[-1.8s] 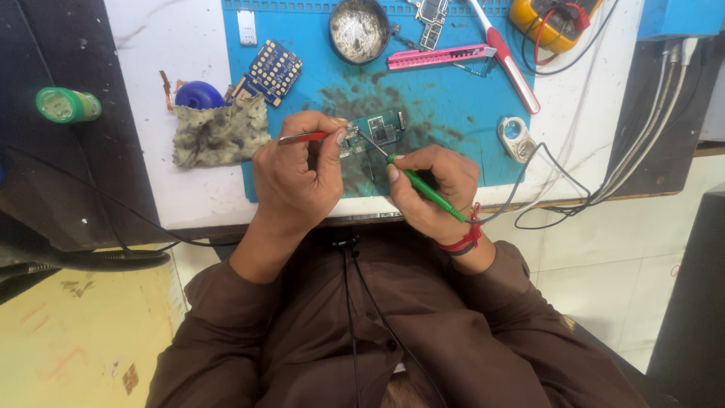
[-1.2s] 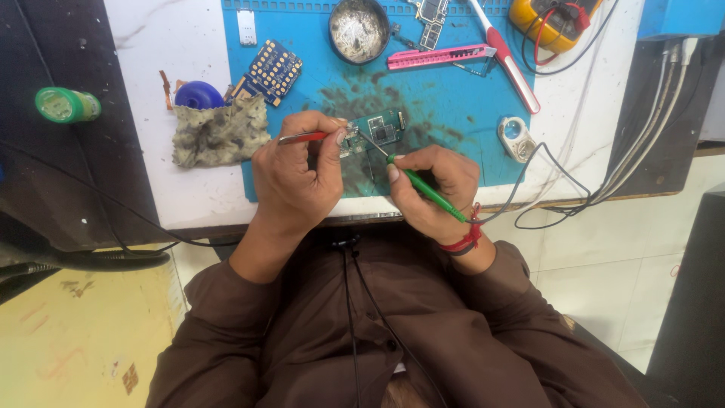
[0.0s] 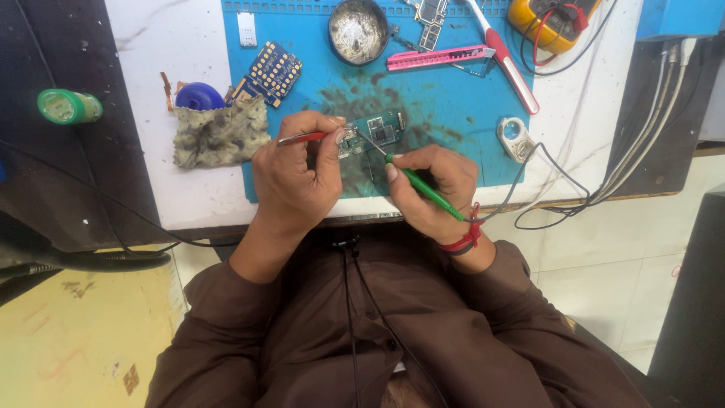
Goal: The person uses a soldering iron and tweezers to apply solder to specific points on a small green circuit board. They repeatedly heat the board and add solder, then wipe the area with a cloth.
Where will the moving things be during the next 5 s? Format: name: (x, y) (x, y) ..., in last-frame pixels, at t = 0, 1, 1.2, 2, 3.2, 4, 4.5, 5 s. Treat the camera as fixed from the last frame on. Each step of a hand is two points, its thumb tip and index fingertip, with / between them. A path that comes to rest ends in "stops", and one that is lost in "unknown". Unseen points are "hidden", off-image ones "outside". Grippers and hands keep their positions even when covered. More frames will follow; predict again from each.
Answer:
red tweezers: (308, 137) (308, 139) (309, 141) (311, 136) (303, 126) (305, 128) (360, 175) (471, 68)
stained wiping cloth: (220, 135) (220, 135) (220, 135) (220, 135) (220, 135) (220, 135) (220, 135) (255, 112)
left hand: (340, 129)/(328, 124) (341, 130)/(328, 126) (343, 131)/(330, 128) (343, 130)/(330, 126) (345, 126)/(333, 121) (345, 128)/(331, 121) (395, 181)/(383, 157) (263, 122)/(250, 100)

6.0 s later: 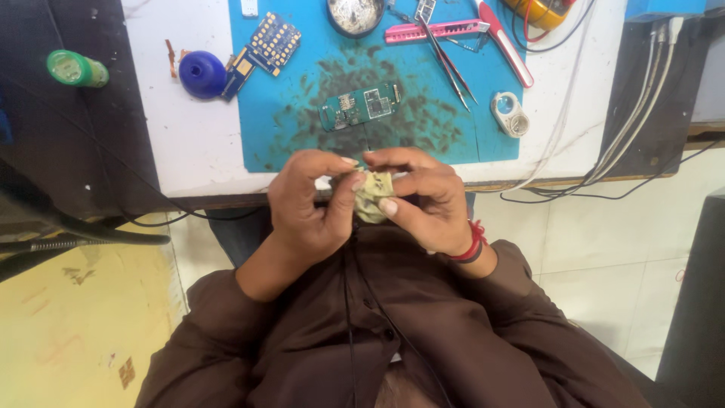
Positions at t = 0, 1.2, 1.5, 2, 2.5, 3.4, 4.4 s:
stained wiping cloth: (373, 195) (356, 113) (365, 102) (355, 109) (353, 104) (356, 99) (348, 98)
left hand: (358, 174)/(344, 165) (345, 135)/(336, 97) stops
right hand: (388, 201)/(382, 194) (369, 143)/(358, 124) (372, 123)/(365, 111) (365, 135)/(352, 110) (364, 127)/(349, 110) (363, 122)/(350, 108) (373, 121)/(350, 103)

